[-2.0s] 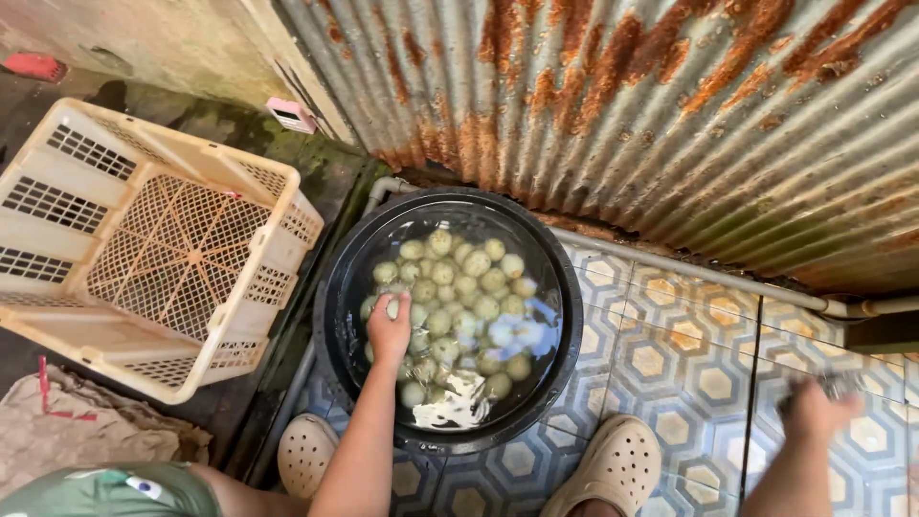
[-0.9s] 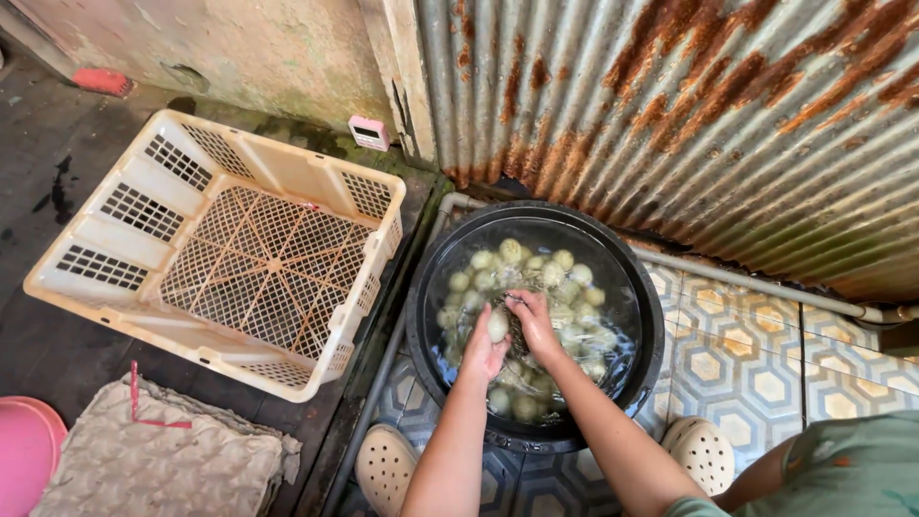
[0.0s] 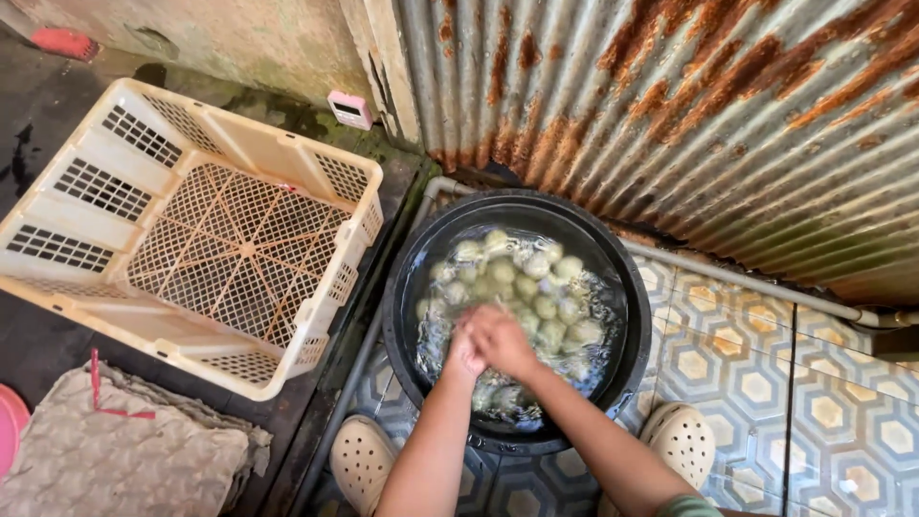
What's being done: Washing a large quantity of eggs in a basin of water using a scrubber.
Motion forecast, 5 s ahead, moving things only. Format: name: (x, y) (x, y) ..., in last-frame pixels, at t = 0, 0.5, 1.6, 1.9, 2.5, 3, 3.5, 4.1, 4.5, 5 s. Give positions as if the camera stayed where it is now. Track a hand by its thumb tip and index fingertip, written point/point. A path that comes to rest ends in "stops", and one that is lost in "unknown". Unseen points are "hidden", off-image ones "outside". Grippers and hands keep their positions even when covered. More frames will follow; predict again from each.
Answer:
left hand: (478, 306)/(489, 308) (471, 305)/(482, 304) (470, 300)/(489, 296) (470, 304)/(486, 299) (469, 304)/(484, 300) (461, 297)/(481, 298) (472, 303)/(488, 298) (469, 304)/(485, 302) (469, 297)/(482, 304) (462, 305)/(477, 302)
right hand: (474, 318)/(467, 309) (477, 319)/(469, 311) (476, 320)/(472, 303) (473, 313)/(470, 306) (467, 314)/(464, 314) (499, 298)/(503, 295) (472, 305)/(470, 307) (475, 308)/(469, 302) (506, 299)/(511, 291) (471, 319)/(463, 311)

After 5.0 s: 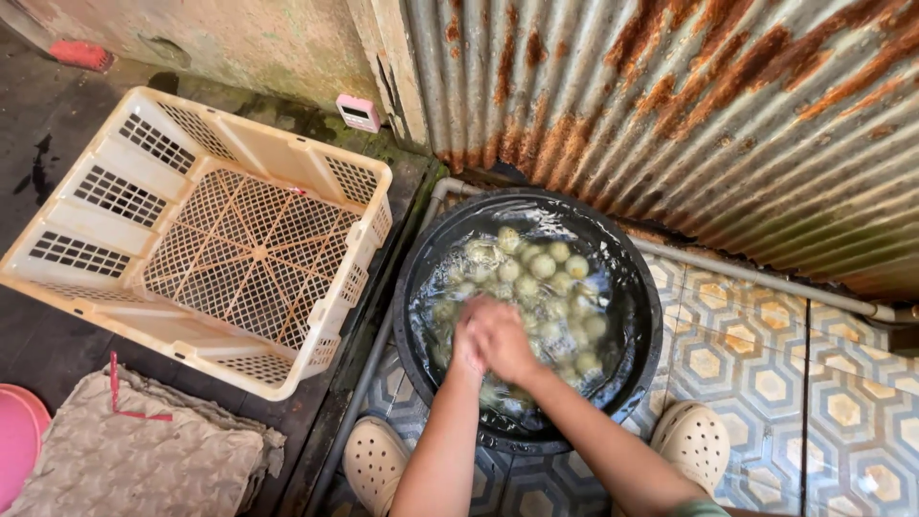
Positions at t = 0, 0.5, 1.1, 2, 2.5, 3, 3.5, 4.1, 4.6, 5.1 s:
right hand: (476, 318)/(468, 310) (478, 316)/(471, 309) (486, 322)/(482, 311) (477, 319)/(473, 309) (493, 316)/(495, 301) (483, 310)/(480, 305) (483, 313)/(479, 308) (518, 307)/(525, 303) (477, 314)/(477, 311) (480, 315)/(469, 309)

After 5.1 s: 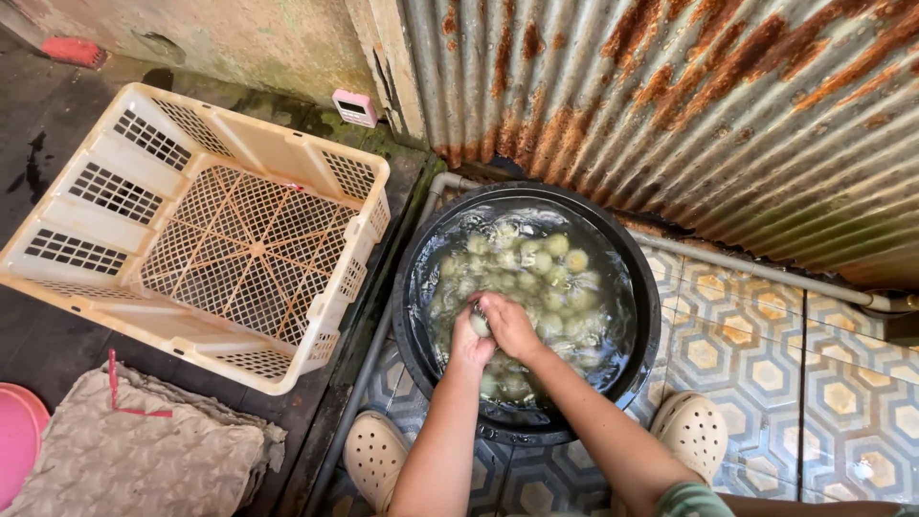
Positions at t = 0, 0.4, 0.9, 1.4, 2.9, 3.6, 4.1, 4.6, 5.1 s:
right hand: (474, 310)/(463, 304) (466, 315)/(464, 313) (487, 302)/(489, 295) (468, 319)/(461, 307) (468, 319)/(459, 309) (511, 292)/(521, 281) (475, 316)/(470, 300) (481, 309)/(474, 301) (512, 286)/(518, 286)

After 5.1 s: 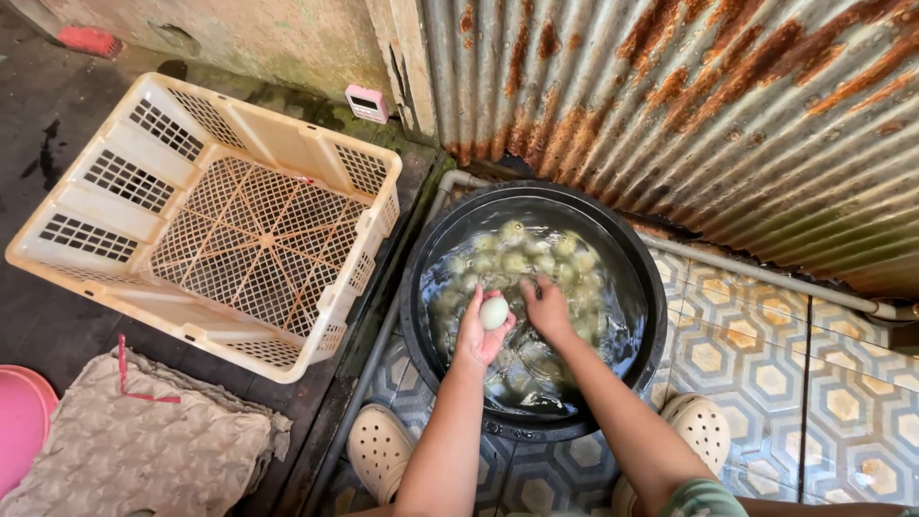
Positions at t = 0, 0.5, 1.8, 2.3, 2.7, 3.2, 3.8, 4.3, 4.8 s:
pale green egg: (494, 312) hidden hidden (493, 316) (493, 309) (500, 295) (504, 282) (505, 275) (520, 262)
steel wool scrubber: (534, 289) hidden hidden hidden (513, 306) (543, 287) (542, 291) (545, 285) (559, 276)
left hand: (478, 288)/(492, 295) (475, 299)/(490, 296) (477, 296)/(485, 289) (472, 288)/(491, 295) (484, 290)/(504, 288) (478, 276)/(495, 273) (489, 270)/(497, 260) (490, 272)/(497, 251) (513, 273)/(501, 244)
right hand: (520, 286)/(526, 285) (485, 309)/(477, 300) (479, 311)/(471, 300) (504, 295)/(510, 290) (502, 309)/(502, 295) (529, 280)/(524, 273) (513, 310)/(510, 268) (518, 293)/(512, 258) (529, 286)/(531, 251)

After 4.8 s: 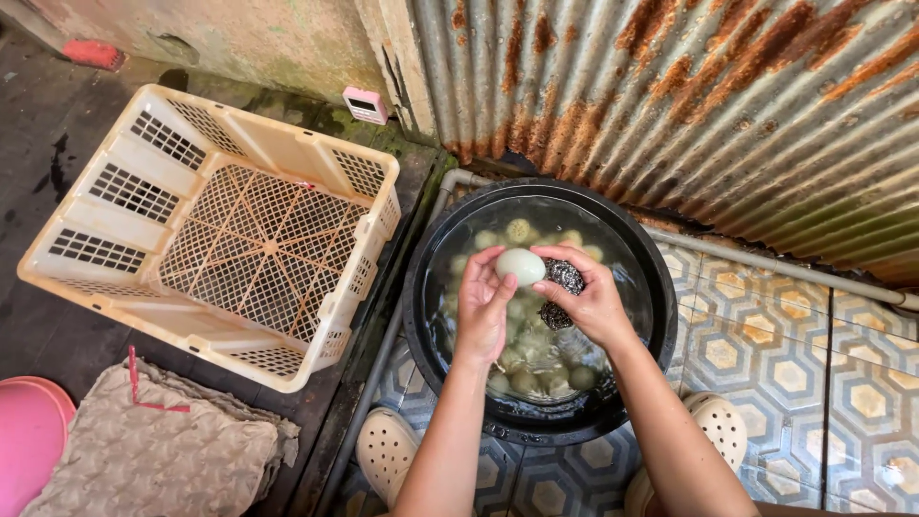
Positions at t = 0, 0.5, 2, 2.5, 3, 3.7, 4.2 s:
pale green egg: (520, 267) (525, 277) (526, 279) (500, 310) (225, 374) (172, 416) (172, 416)
steel wool scrubber: (563, 279) (574, 283) (570, 282) (553, 282) (460, 277) (544, 258) (556, 294)
left hand: (515, 277)/(502, 247) (543, 295)/(524, 260) (539, 296)/(526, 266) (512, 323)/(502, 292) (242, 378)/(219, 351) (139, 343)/(122, 332) (483, 320)/(472, 308)
right hand: (532, 290)/(533, 253) (544, 291)/(537, 262) (540, 297)/(536, 264) (531, 284)/(527, 272) (442, 288)/(437, 271) (523, 264)/(522, 249) (549, 297)/(555, 283)

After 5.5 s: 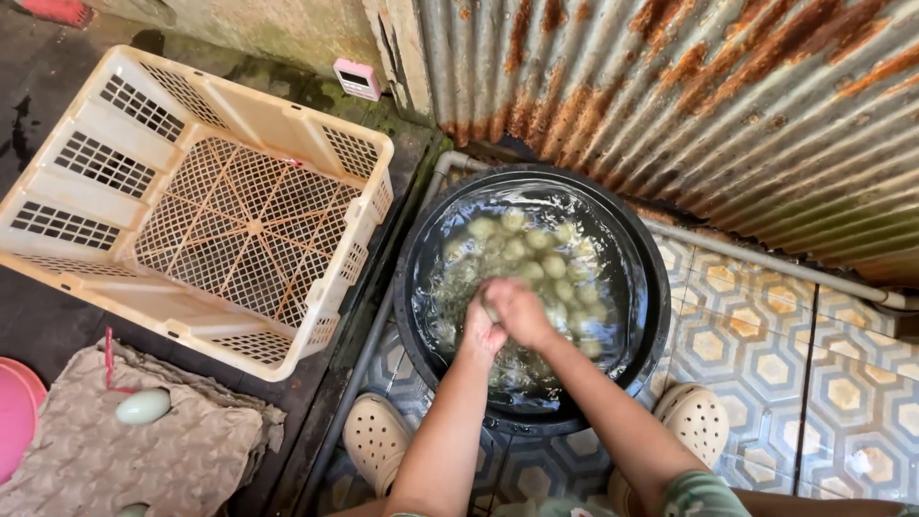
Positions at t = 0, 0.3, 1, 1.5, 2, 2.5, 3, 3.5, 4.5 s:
right hand: (489, 295)/(485, 297) (493, 290)/(492, 291) (484, 301)/(477, 296) (482, 296)/(478, 290) (504, 290)/(508, 283) (483, 299)/(475, 297) (473, 307)/(472, 302) (485, 307)/(483, 294) (482, 298)/(484, 287)

